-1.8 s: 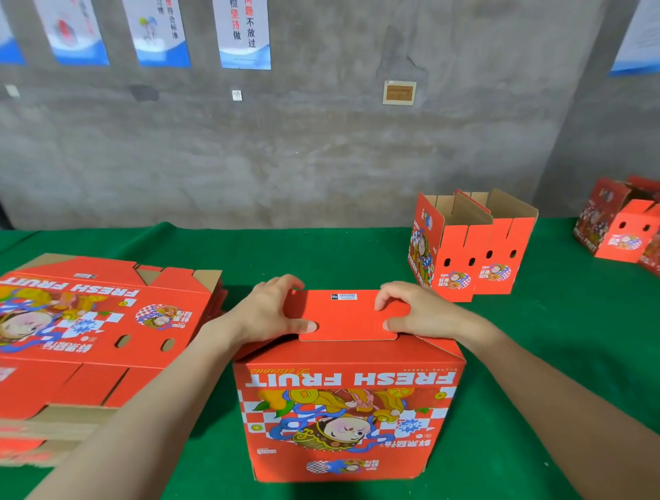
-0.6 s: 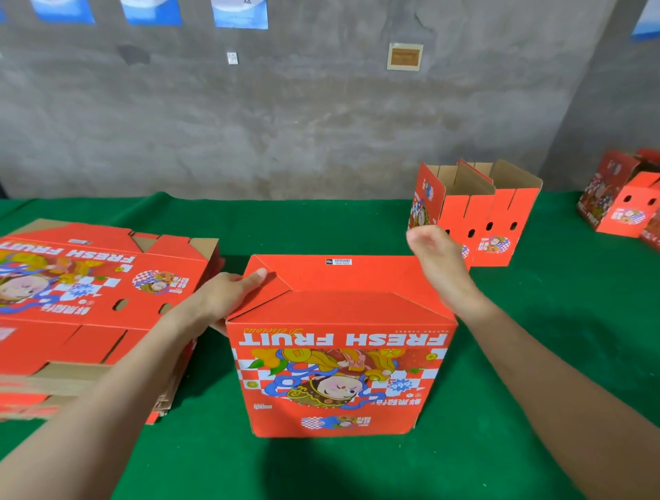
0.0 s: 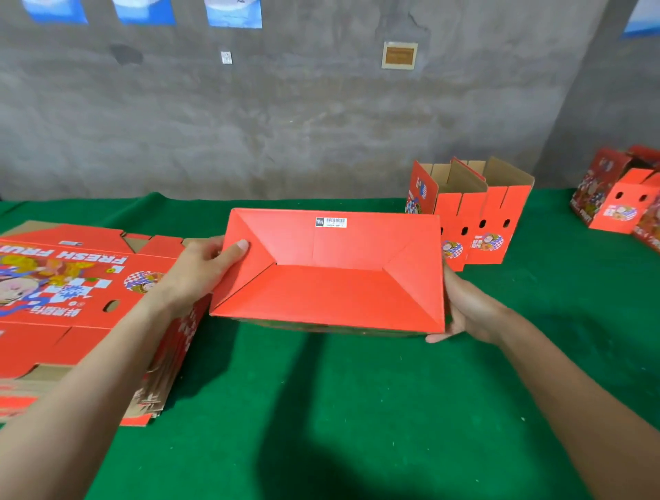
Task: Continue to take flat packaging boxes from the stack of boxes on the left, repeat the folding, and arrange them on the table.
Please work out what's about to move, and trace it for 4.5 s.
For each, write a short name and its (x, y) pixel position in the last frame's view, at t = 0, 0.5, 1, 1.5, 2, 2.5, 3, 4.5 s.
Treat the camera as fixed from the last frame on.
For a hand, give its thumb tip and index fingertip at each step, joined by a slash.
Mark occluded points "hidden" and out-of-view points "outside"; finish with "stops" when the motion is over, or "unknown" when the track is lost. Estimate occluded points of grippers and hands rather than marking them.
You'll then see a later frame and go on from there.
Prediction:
red Fresh Fruit cardboard box: (332, 273) (327, 257) (354, 282) (361, 299) (368, 270) (394, 233) (419, 213) (419, 213)
red Fresh Fruit cardboard box: (67, 294) (67, 294) (67, 294) (67, 294) (67, 294) (67, 294) (67, 294) (93, 329)
left hand: (244, 241)/(249, 258) (235, 261)/(239, 264) (311, 268)/(318, 258) (330, 273)/(337, 249) (334, 264)/(337, 244) (334, 329)/(333, 318) (331, 329)/(333, 315) (189, 351)/(159, 329)
right hand: (434, 247)/(405, 278) (395, 300)/(414, 230) (371, 324)/(381, 310) (375, 382)/(349, 342) (380, 349)/(353, 306) (405, 299)/(380, 258) (428, 260)/(406, 229) (230, 324)/(239, 325)

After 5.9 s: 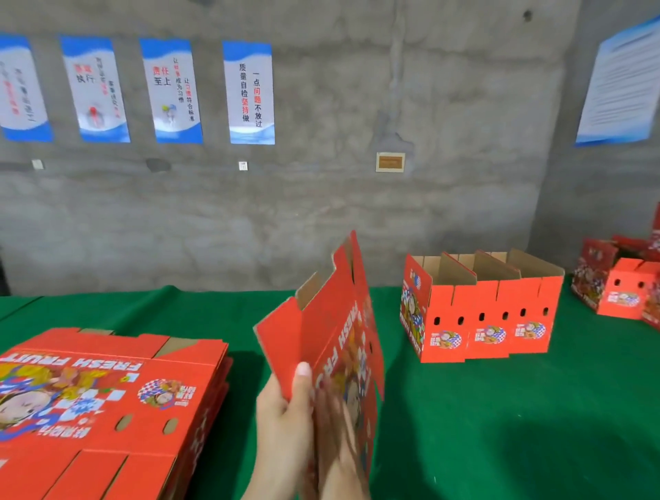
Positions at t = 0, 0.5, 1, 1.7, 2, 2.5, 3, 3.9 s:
red Fresh Fruit cardboard box: hidden (325, 417) (360, 437) (376, 424) (391, 419) (376, 419) (373, 441) (366, 442)

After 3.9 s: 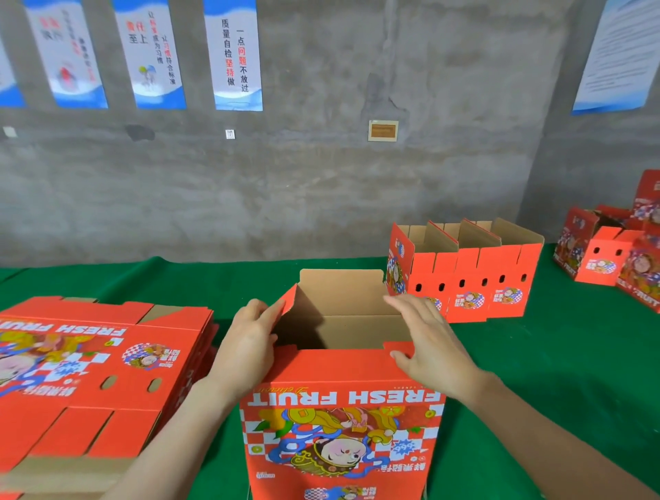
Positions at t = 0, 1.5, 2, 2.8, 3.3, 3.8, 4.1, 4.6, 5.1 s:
red Fresh Fruit cardboard box: (342, 397) (341, 412) (341, 413) (342, 413) (330, 382) (359, 342) (379, 332) (351, 363) (355, 345)
left hand: (269, 338)/(281, 297) (286, 326)/(301, 330) (315, 356)/(305, 308) (280, 331)/(258, 309) (239, 325)/(240, 303) (256, 345)/(248, 316) (326, 334)/(328, 333) (313, 345)/(312, 325) (311, 336)/(308, 304)
right hand: (389, 349)/(383, 291) (383, 327)/(381, 327) (373, 349)/(378, 333) (418, 311)/(415, 312) (409, 347)/(395, 379) (389, 352)/(407, 331) (373, 378)/(383, 349) (370, 491)/(349, 439) (370, 435)/(346, 388)

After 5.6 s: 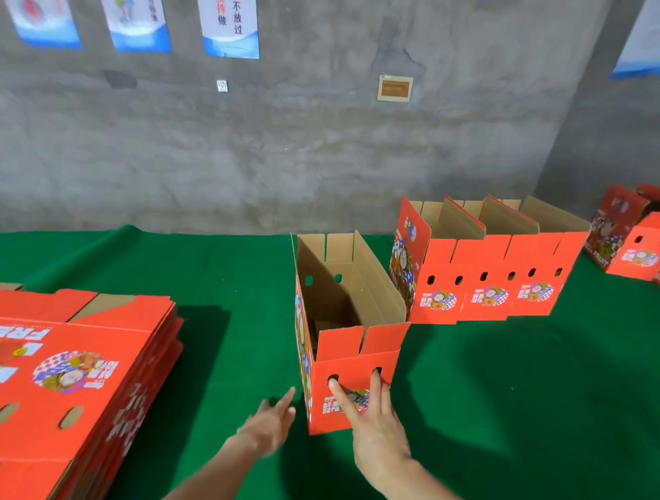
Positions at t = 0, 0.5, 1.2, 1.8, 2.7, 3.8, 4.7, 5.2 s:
red Fresh Fruit cardboard box: (349, 330) (379, 260) (401, 271) stops
red Fresh Fruit cardboard box: (46, 376) (46, 376) (46, 376) outside (87, 436) outside outside outside
left hand: (290, 412)/(287, 387) (268, 412)/(292, 384) (280, 432)/(281, 398) (116, 482)/(46, 414) (188, 460)/(182, 393) (108, 402)/(116, 393) (104, 478)/(166, 472) (138, 490)/outside
right hand: (365, 431)/(332, 374) (389, 323)/(367, 281) (291, 363)/(288, 342) (227, 466)/(229, 436) (301, 373)/(299, 360) (387, 363)/(403, 360) (474, 375)/(507, 457) (504, 453)/outside

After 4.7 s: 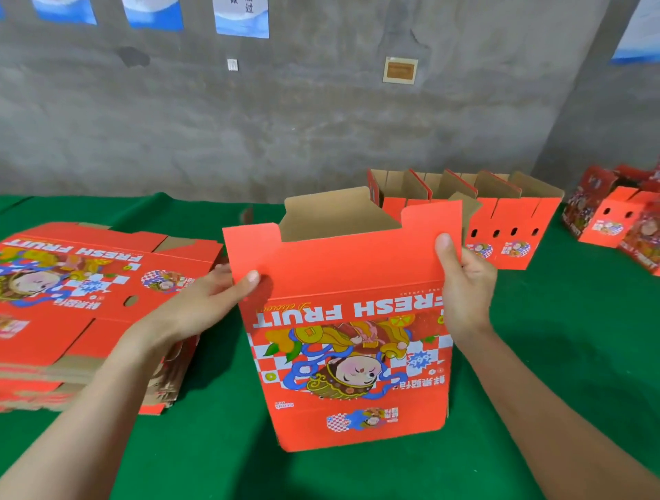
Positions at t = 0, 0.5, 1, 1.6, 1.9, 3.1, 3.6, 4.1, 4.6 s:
red Fresh Fruit cardboard box: (351, 330) (358, 342) (367, 349) (366, 346) (362, 350) (360, 359) stops
left hand: (253, 273)/(273, 286) (272, 276)/(239, 319) (279, 300)/(263, 279) (291, 313)/(310, 255) (299, 272)/(305, 228) (323, 309)/(305, 262) (329, 325)/(313, 268) (309, 288)/(286, 243) (297, 286)/(270, 267)
right hand: (437, 237)/(453, 281) (452, 283)/(454, 322) (445, 322)/(465, 282) (431, 320)/(430, 281) (425, 318)/(428, 267) (397, 306)/(401, 297) (391, 315)/(402, 304) (396, 310)/(410, 303) (439, 341)/(427, 356)

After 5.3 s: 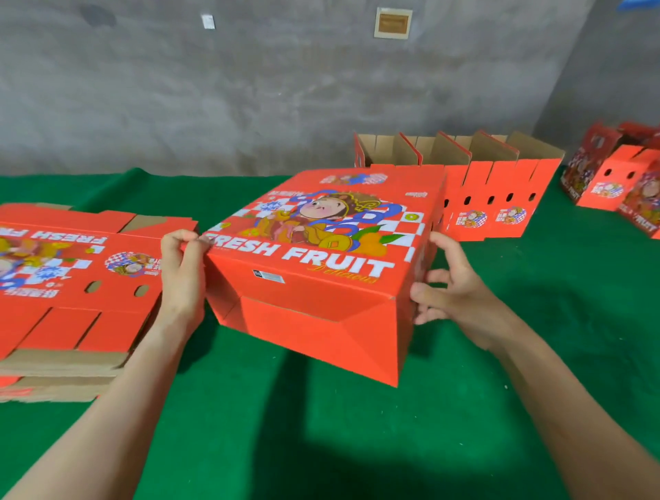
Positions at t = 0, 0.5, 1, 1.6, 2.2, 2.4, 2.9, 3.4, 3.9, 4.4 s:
red Fresh Fruit cardboard box: (330, 263) (350, 272) (335, 250) (331, 204) (351, 187) stops
red Fresh Fruit cardboard box: (57, 275) (57, 275) (57, 275) (57, 275) (57, 275) (57, 275) (57, 275) (32, 281) (77, 313) (207, 268)
left hand: (205, 238)/(198, 240) (304, 265)/(307, 251) (303, 246)/(298, 212) (277, 310)/(283, 291) (284, 309)/(280, 290) (284, 307)/(281, 289) (260, 289)/(247, 268) (178, 312)/(150, 287) (230, 346)/(203, 313) (259, 292)/(231, 245)
right hand: (394, 291)/(415, 232) (335, 353)/(322, 312) (335, 336)/(317, 289) (341, 267)/(319, 228) (356, 234)/(337, 199) (351, 235)/(336, 201) (295, 272)/(292, 254) (257, 300)/(257, 283) (237, 303)/(229, 315) (332, 259)/(324, 247)

